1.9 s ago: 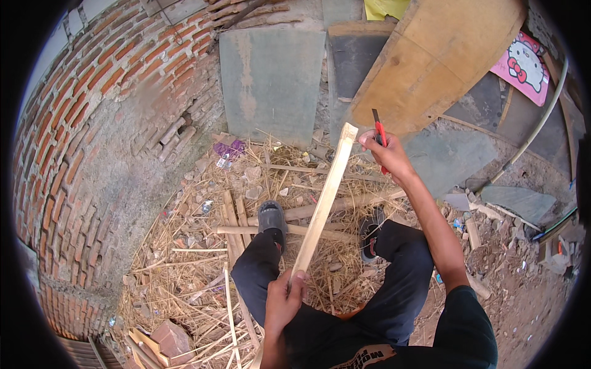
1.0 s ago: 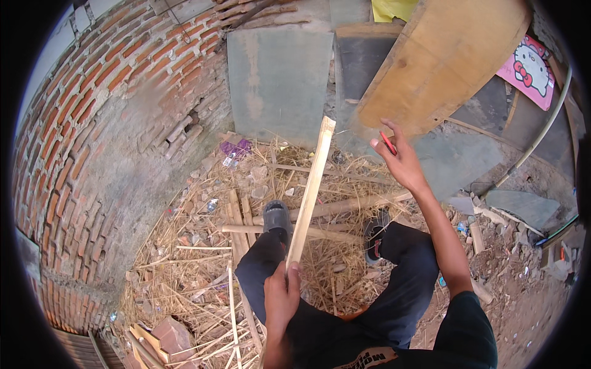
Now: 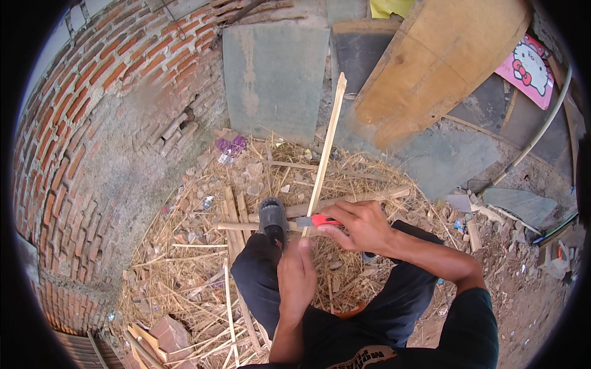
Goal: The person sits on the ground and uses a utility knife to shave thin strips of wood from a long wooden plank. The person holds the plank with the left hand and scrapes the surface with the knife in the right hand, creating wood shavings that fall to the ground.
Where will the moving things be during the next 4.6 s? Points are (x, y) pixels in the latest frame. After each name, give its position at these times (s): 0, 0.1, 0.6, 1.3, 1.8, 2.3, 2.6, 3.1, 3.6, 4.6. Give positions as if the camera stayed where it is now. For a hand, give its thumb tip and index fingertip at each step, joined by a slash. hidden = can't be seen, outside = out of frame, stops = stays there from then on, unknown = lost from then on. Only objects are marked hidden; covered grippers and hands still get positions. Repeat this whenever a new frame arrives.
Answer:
long pale wooden plank: (320, 175) (322, 176) (333, 217) (316, 184) (320, 185) (322, 233) (310, 202) (322, 182) (324, 181) (324, 200)
red utility knife: (322, 220) (326, 214) (373, 149) (324, 222) (328, 210) (396, 125) (337, 200) (324, 235) (323, 234) (335, 231)
left hand: (303, 241)/(309, 245) (303, 242)/(309, 247) (311, 275)/(311, 282) (294, 250)/(312, 264) (300, 250)/(313, 261) (294, 294)/(306, 307) (286, 267)/(301, 269) (307, 253)/(306, 247) (306, 254)/(311, 249) (299, 270)/(312, 274)
right hand: (321, 230)/(321, 215) (325, 223)/(326, 209) (366, 150)/(370, 146) (323, 230)/(326, 216) (326, 218)/(329, 206) (393, 126)/(393, 131) (333, 206)/(335, 197) (323, 246)/(324, 231) (323, 242)/(323, 228) (332, 241)/(335, 226)

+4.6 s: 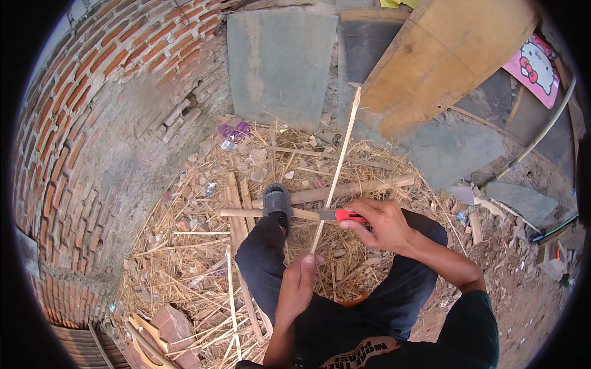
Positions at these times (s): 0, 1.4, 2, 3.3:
long pale wooden plank: (333, 184) (339, 199) (325, 210) (325, 211)
red utility knife: (345, 216) (366, 172) (357, 143) (368, 151)
left hand: (307, 256)/(319, 260) (309, 275)/(319, 282) (301, 285)/(312, 294) (298, 262)/(322, 276)
right hand: (342, 226)/(345, 210) (359, 183)/(364, 170) (351, 148)/(355, 139) (352, 155)/(361, 135)

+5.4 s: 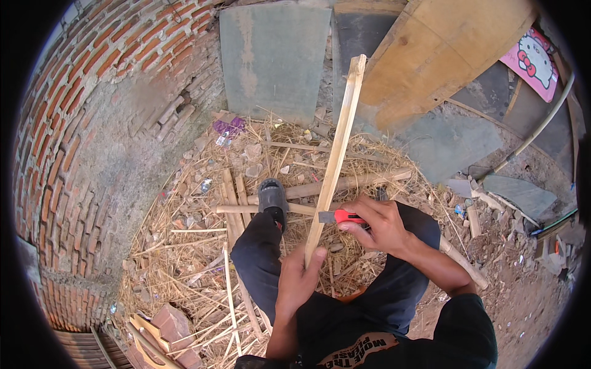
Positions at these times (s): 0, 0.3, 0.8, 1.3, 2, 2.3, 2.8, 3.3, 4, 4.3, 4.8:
long pale wooden plank: (332, 173) (338, 172) (339, 190) (341, 201) (341, 182) (340, 187) (339, 204) (342, 189) (345, 214) (340, 215) (326, 186)
red utility knife: (344, 218) (339, 225) (365, 183) (379, 139) (343, 224) (354, 209) (382, 144) (343, 234) (391, 158) (395, 163) (361, 206)
left hand: (319, 248)/(319, 249) (323, 249)/(321, 254) (319, 260)/(317, 272) (315, 276)/(315, 284) (319, 257)/(317, 257) (317, 261)/(315, 265) (313, 278)/(310, 278) (323, 263)/(313, 258) (319, 283)/(316, 284) (314, 280)/(312, 283) (306, 261)/(308, 271)
right hand: (339, 229)/(342, 211) (338, 236)/(340, 217) (355, 197)/(359, 183) (381, 144)/(377, 147) (339, 234)/(345, 217) (354, 209)/(359, 194) (385, 144)/(381, 155) (339, 245)/(343, 228) (384, 160)/(388, 156) (394, 150)/(385, 162) (354, 215)/(361, 196)

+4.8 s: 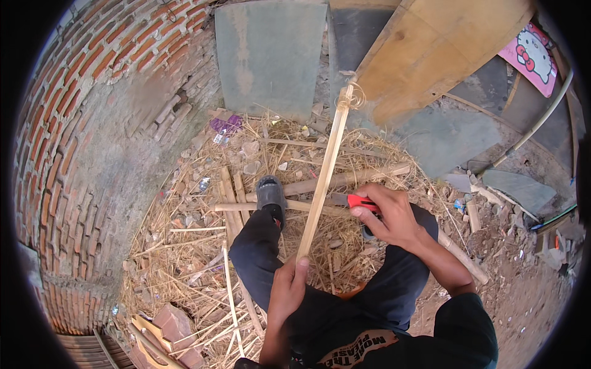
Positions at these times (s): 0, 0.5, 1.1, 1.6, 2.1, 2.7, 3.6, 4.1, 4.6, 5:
long pale wooden plank: (323, 183) (339, 175) (336, 195) (340, 192) (324, 184) (344, 191) (343, 178) (319, 195) (337, 190) (346, 191)
red utility knife: (358, 202) (336, 230) (364, 191) (370, 186) (371, 194) (374, 185) (354, 213) (384, 175) (369, 180) (380, 172)
left hand: (305, 258)/(307, 268) (310, 254)/(315, 277) (312, 267)/(313, 277) (322, 264)/(317, 265) (314, 259)/(305, 254) (325, 265)/(318, 262) (321, 259)/(321, 265) (310, 264)/(304, 269) (314, 254)/(308, 252) (316, 255)/(322, 270)
right hand: (351, 212)/(359, 193) (337, 233)/(340, 218) (358, 197)/(363, 185) (362, 192)/(367, 183) (360, 202)/(364, 191) (366, 190)/(369, 178) (350, 214)/(354, 201) (375, 181)/(379, 176) (349, 190)/(355, 180) (356, 183)/(354, 179)

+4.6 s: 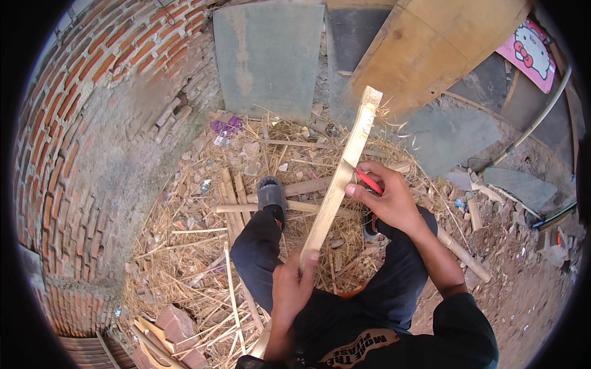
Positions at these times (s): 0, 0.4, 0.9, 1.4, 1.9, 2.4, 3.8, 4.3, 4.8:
long pale wooden plank: (336, 190) (345, 190) (344, 174) (345, 175) (334, 190) (341, 202) (339, 175) (343, 181) (343, 187)
red utility knife: (368, 180) (379, 171) (348, 226) (347, 227) (365, 185) (386, 154) (343, 227) (352, 220) (362, 205)
left hand: (314, 253)/(308, 252) (316, 254)/(323, 269) (323, 248)/(325, 245) (332, 249)/(321, 243) (324, 263)/(315, 261) (326, 274)/(318, 271) (328, 257)/(313, 254) (331, 260)/(315, 259) (328, 266)/(315, 263)
right hand: (348, 189)/(354, 179) (354, 183)/(353, 179) (343, 236)/(347, 219) (344, 236)/(348, 219) (359, 191)/(365, 176) (384, 150)/(372, 157) (339, 237)/(345, 219) (347, 227)/(354, 211) (354, 214)/(361, 200)

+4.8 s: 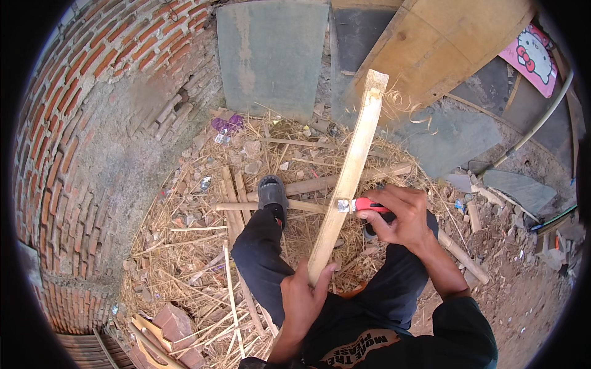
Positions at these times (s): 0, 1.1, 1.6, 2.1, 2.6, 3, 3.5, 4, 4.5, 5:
long pale wooden plank: (346, 186) (322, 188) (344, 173) (345, 176) (350, 183) (347, 175) (347, 185) (349, 204) (341, 180) (344, 175)
red utility knife: (366, 205) (401, 162) (342, 233) (348, 228) (383, 192) (346, 236) (359, 208) (392, 143) (375, 199) (339, 239)
left hand: (331, 265)/(317, 262) (313, 254)/(310, 262) (325, 253)/(327, 246) (331, 254)/(321, 252) (325, 262)/(325, 273) (332, 255)/(323, 250) (331, 260)/(317, 257) (327, 275)/(323, 280) (314, 252)/(327, 271) (324, 254)/(324, 254)
right hand: (358, 214)/(365, 200) (396, 169)/(400, 165) (339, 244)/(344, 227) (347, 231)/(351, 216) (372, 199)/(378, 186) (343, 244)/(347, 230) (356, 215)/(360, 202) (388, 144)/(386, 147) (367, 206)/(370, 196) (335, 249)/(340, 233)

